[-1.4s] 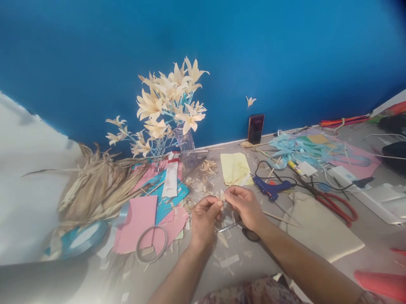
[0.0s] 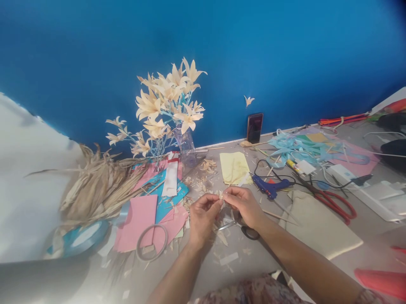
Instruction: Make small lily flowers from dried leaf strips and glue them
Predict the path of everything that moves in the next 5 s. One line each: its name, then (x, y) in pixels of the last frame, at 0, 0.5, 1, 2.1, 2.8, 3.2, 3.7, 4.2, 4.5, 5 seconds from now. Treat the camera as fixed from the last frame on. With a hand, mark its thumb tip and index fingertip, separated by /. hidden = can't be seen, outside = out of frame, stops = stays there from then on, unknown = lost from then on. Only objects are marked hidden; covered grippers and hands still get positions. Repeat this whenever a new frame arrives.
small dried-leaf lily flower: (221, 196) (218, 195) (218, 196) (221, 194) (226, 178) (228, 177) (229, 177) (231, 179) (230, 178) (229, 174)
blue hot glue gun: (267, 187) (267, 187) (267, 187) (267, 187) (288, 167) (256, 184) (255, 184) (258, 185) (259, 184) (258, 180)
left hand: (222, 201)/(220, 203) (217, 198)/(214, 203) (216, 199)/(215, 203) (221, 196)/(219, 204) (230, 177)/(222, 183) (229, 175)/(229, 184) (230, 177)/(230, 184) stops
right hand: (222, 194)/(225, 203) (224, 190)/(228, 197) (243, 187)/(250, 203) (283, 184)/(269, 180) (279, 177)/(273, 170) (254, 194)/(253, 189) (254, 193)/(253, 190) (255, 194)/(256, 192) (257, 193)/(258, 193) (267, 185)/(260, 180)

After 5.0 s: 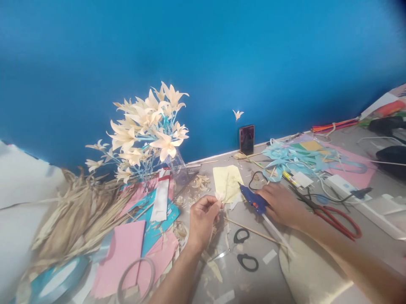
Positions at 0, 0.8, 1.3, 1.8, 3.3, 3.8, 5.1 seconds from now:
small dried-leaf lily flower: (220, 198) (228, 221) (223, 225) (224, 225) (230, 228) (229, 229) (220, 227)
blue hot glue gun: (254, 199) (258, 208) stops
left hand: (221, 203)/(220, 208) (228, 228)/(228, 236) (218, 232)/(223, 237) (222, 230)/(223, 240) (224, 238)/(232, 233) (223, 238)/(230, 237) (219, 236)/(222, 240)
right hand: (263, 204)/(256, 198) (231, 232)/(228, 230) (223, 239)/(219, 227) (225, 232)/(226, 234) (230, 231)/(234, 239) (234, 237)/(232, 236) (243, 236)/(242, 241)

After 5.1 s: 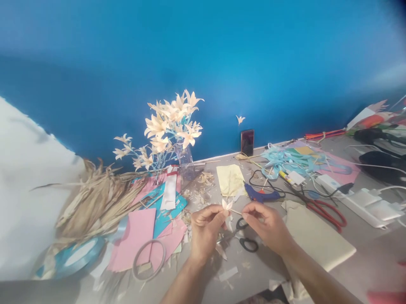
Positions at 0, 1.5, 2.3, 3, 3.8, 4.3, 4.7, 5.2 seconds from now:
small dried-leaf lily flower: (226, 205) (189, 197) (208, 218) (219, 217) (219, 218) (222, 224) (224, 232) (224, 229)
left hand: (226, 211)/(228, 216) (191, 200)/(193, 211) (210, 226)/(210, 229) (222, 223)/(225, 227) (220, 222)/(223, 228) (225, 229)/(226, 234) (229, 233)/(230, 238) (225, 227)/(228, 233)
right hand: (245, 214)/(245, 219) (207, 186)/(210, 184) (220, 227)/(215, 229) (227, 217)/(227, 224) (227, 221)/(227, 225) (235, 223)/(222, 214) (232, 229)/(225, 233) (232, 226)/(226, 229)

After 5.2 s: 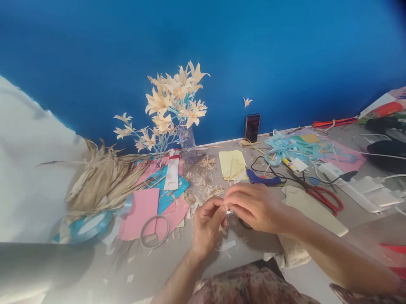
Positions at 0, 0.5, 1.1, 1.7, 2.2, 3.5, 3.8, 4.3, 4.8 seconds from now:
small dried-leaf lily flower: (225, 207) (225, 199) (225, 196) (229, 189) (222, 169) (234, 165) stops
blue hot glue gun: (259, 179) (259, 179) (259, 179) (259, 179) (257, 179) (265, 175) stops
left hand: (226, 205)/(229, 211) (221, 202)/(224, 208) (225, 201)/(224, 208) (232, 194)/(231, 201) (226, 171)/(221, 177) (235, 168)/(232, 172) stops
right hand: (233, 204)/(227, 207) (234, 202)/(222, 195) (234, 203)/(228, 205) (244, 201)/(234, 195) (268, 181)/(258, 175) (270, 185)/(262, 184) (270, 186)/(263, 185) (271, 187)/(270, 190) (270, 185)/(265, 188)

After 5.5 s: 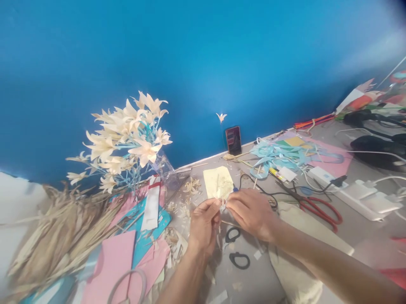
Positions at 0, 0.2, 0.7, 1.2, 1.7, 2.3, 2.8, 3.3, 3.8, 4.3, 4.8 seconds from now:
small dried-leaf lily flower: (222, 204) (221, 204) (203, 216) (198, 217) (198, 218) (198, 221) (195, 239) (193, 242) (193, 238) (195, 242) (197, 249)
left hand: (221, 201)/(221, 205) (221, 202)/(222, 208) (205, 220)/(209, 229) (197, 222)/(202, 230) (198, 222)/(201, 231) (200, 227)/(203, 236) (196, 246)/(204, 253) (197, 248)/(205, 255) (196, 245)/(204, 255) (194, 248)/(203, 260) (197, 253)/(205, 265)
right hand: (231, 206)/(228, 209) (229, 205)/(223, 208) (236, 178)/(238, 181) (236, 181)/(238, 182) (231, 177)/(235, 178) (216, 212)/(219, 214) (203, 239)/(204, 248) (201, 242)/(202, 253) (200, 241)/(202, 250) (204, 241)/(192, 241) (202, 248)/(198, 257)

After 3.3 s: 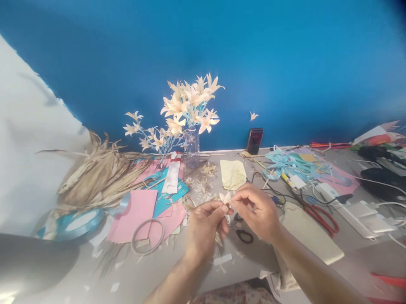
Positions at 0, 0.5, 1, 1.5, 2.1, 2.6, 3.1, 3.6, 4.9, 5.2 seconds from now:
small dried-leaf lily flower: (226, 199) (225, 197) (228, 200) (228, 205) (221, 206) (224, 204) (228, 207) (232, 217) (234, 211) (228, 209)
left hand: (229, 204)/(231, 213) (228, 202)/(230, 213) (226, 204)/(229, 216) (227, 208)/(229, 220) (222, 208)/(222, 217) (222, 209)/(223, 214) (225, 214)/(229, 217) (233, 224)/(232, 226) (230, 211)/(226, 216) (228, 210)/(224, 217)
right hand: (235, 199)/(235, 207) (233, 199)/(233, 206) (236, 200)/(230, 195) (235, 204)/(231, 209) (233, 207)/(226, 200) (236, 209)/(234, 209) (233, 215)/(234, 218) (233, 223)/(235, 223) (241, 212)/(243, 216) (241, 213)/(238, 211)

